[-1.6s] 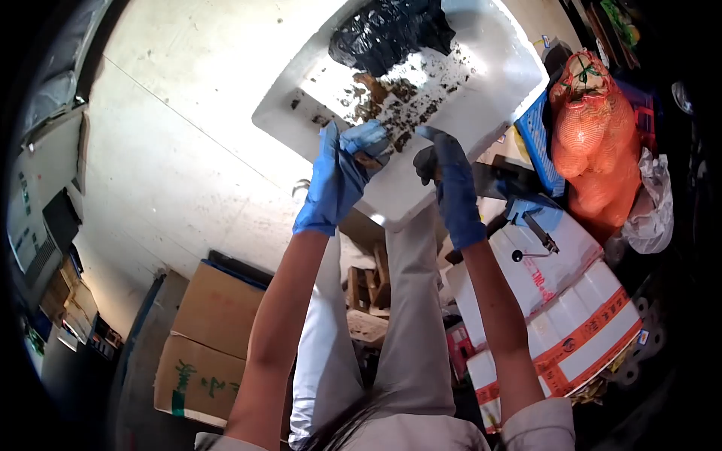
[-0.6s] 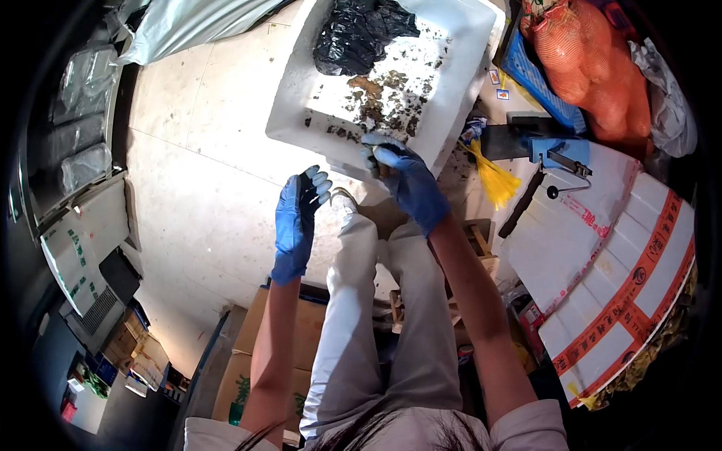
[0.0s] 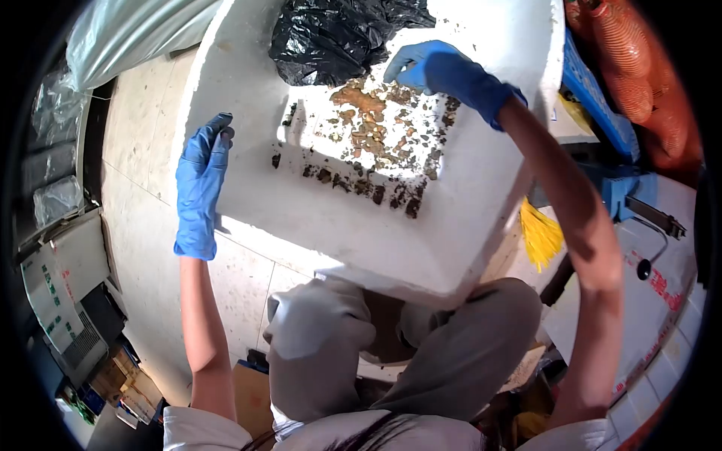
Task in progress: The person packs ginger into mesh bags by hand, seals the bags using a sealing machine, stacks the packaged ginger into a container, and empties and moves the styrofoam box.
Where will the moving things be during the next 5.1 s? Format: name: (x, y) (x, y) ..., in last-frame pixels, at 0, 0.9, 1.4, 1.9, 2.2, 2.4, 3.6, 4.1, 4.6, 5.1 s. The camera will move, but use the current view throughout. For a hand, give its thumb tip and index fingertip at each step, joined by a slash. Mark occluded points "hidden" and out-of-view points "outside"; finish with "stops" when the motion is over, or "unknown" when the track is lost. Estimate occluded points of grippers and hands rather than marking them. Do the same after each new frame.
long brown ginger chunk: (359, 99) (359, 99) (359, 99) (359, 99) (359, 99) (326, 96) (312, 127) stops
right hand: (398, 78)/(393, 77) (395, 115)/(403, 108) (397, 102)/(397, 93) (398, 78)/(396, 75) (369, 98)/(365, 94) (348, 92)/(350, 88) (341, 119)/(338, 118) (338, 132)/(336, 124) (356, 128)/(359, 122) (382, 132)/(380, 126)

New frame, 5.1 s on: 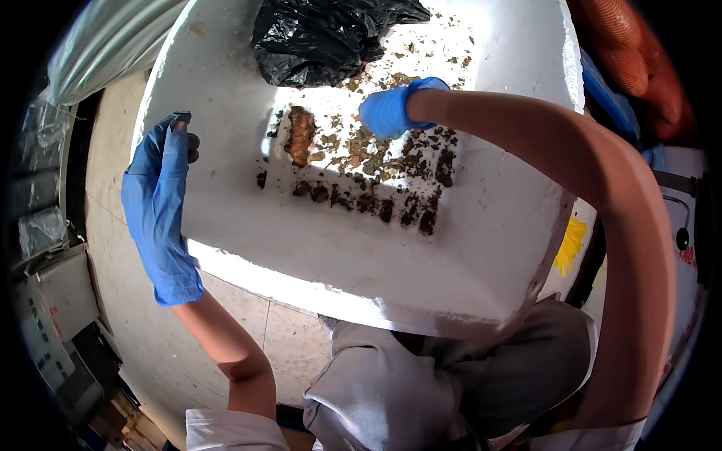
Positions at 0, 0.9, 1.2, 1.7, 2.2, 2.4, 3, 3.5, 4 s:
left hand: (180, 124)/(184, 122) (177, 124)/(185, 118) (179, 125)/(189, 117) (239, 146)/(241, 129) (352, 163)/(363, 158) (345, 152)/(353, 153) (343, 130)/(382, 125) (349, 106)/(359, 97) (333, 64)/(338, 58)
right hand: (386, 132)/(382, 126) (370, 102)/(363, 94) (456, 113)/(457, 112) (456, 112)/(457, 104) (450, 51)/(451, 47) (467, 53)/(464, 54) (475, 51)/(470, 51) (474, 7)/(480, 23) outside/(485, 5)

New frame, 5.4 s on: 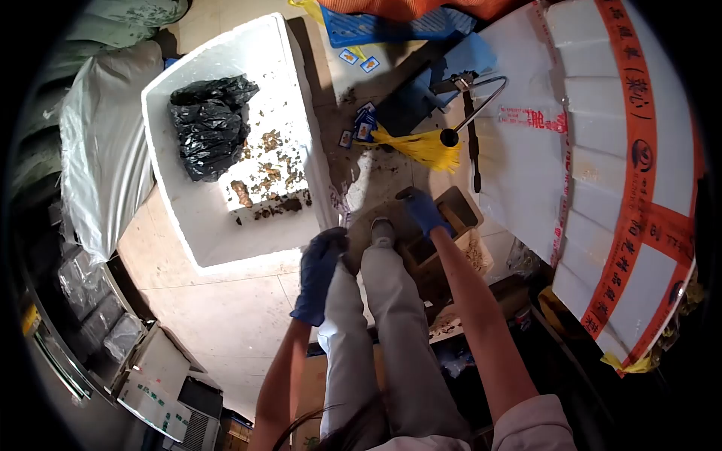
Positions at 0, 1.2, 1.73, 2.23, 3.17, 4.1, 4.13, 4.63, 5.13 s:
bundle of yellow mesh bags with labels: (406, 142) (416, 226) (424, 289) (450, 358) (494, 418) (519, 398) (522, 394) (560, 318) hidden
left hand: (334, 243)/(341, 233) (415, 248)/(422, 220) (450, 354)/(449, 337) (482, 381)/(492, 378) outside/(501, 449) (539, 416)/(534, 417) (542, 410)/(538, 411) (578, 324)/(577, 321) (579, 326)/(581, 321)
right hand: (404, 196)/(399, 195) (425, 269)/(422, 260) (431, 399)/(434, 383) (404, 436)/(407, 428) outside/(472, 446) (507, 442)/(503, 438) (512, 437)/(508, 434) (573, 345)/(572, 344) (566, 344)/(568, 339)

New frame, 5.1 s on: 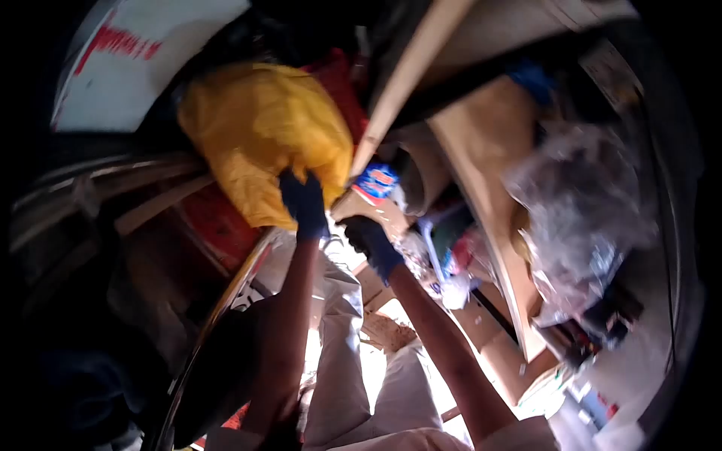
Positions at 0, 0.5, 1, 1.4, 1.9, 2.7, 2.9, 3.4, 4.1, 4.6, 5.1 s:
handful of small ginger pieces: hidden (453, 313) (481, 297) (480, 243) (460, 234) (493, 135) (497, 137) (507, 142) (486, 140) (488, 372) (513, 428)
left hand: (306, 172)/(296, 166) (383, 282)/(383, 276) (391, 282)/(397, 276) (382, 280)/(386, 270) (381, 284)/(384, 270) (374, 275)/(380, 265) (377, 279)/(383, 269) (384, 284)/(392, 276) (398, 286)/(401, 275) (399, 337)/(403, 324) outside/(401, 449)
right hand: (351, 222)/(341, 224) (455, 289)/(441, 293) (482, 272)/(467, 276) (491, 207)/(471, 215) (495, 198)/(453, 190) (480, 130)/(496, 115) (481, 134)/(509, 111) (445, 203)/(449, 178) (476, 142)/(483, 129) (497, 349)/(467, 357) (519, 416)/(512, 426)

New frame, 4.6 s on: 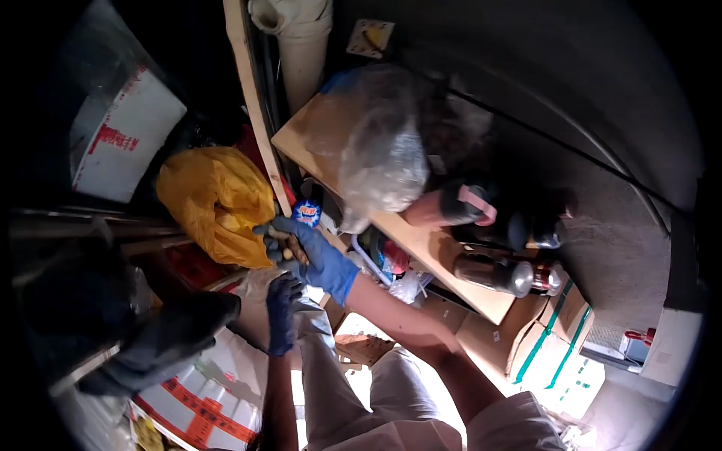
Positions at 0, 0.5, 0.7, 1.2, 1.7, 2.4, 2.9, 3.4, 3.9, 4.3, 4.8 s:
handful of small ginger pieces: (293, 250) (466, 380) (486, 405) (501, 441) outside hidden hidden outside (539, 409) outside outside
left hand: (287, 286)/(291, 279) (344, 435)/(345, 425) outside/(363, 440) outside outside outside outside outside outside outside outside
right hand: (278, 221)/(262, 232) (460, 360)/(458, 375) (481, 391)/(484, 403) (498, 432)/(499, 440) outside outside unknown

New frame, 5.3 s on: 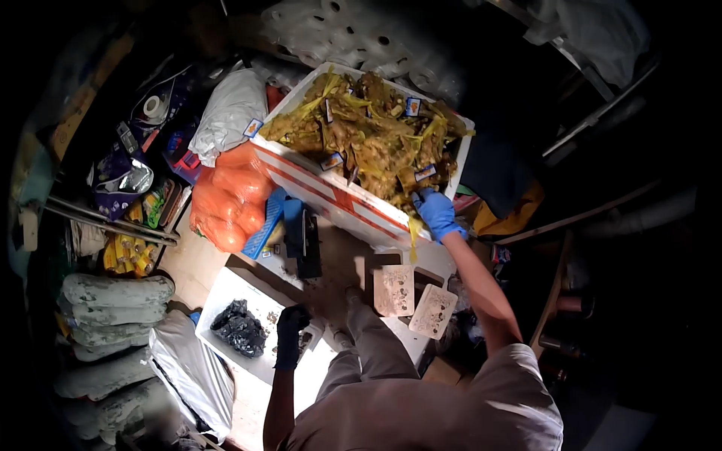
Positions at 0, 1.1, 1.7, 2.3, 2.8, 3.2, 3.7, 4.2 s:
left hand: (297, 312)/(303, 308) (309, 252)/(314, 249) (297, 263)/(303, 258) (295, 268)/(293, 259) (293, 360)/(285, 358) (312, 414)/(305, 412) (312, 423)/(314, 424) (339, 390)/(339, 387)
right hand: (418, 191)/(424, 193) (372, 141)/(377, 132) (422, 126)/(422, 116) (318, 190)/(289, 195) (253, 337)/(249, 341) (290, 419)/(276, 407) (304, 360)/(311, 362) (297, 325)/(297, 314)

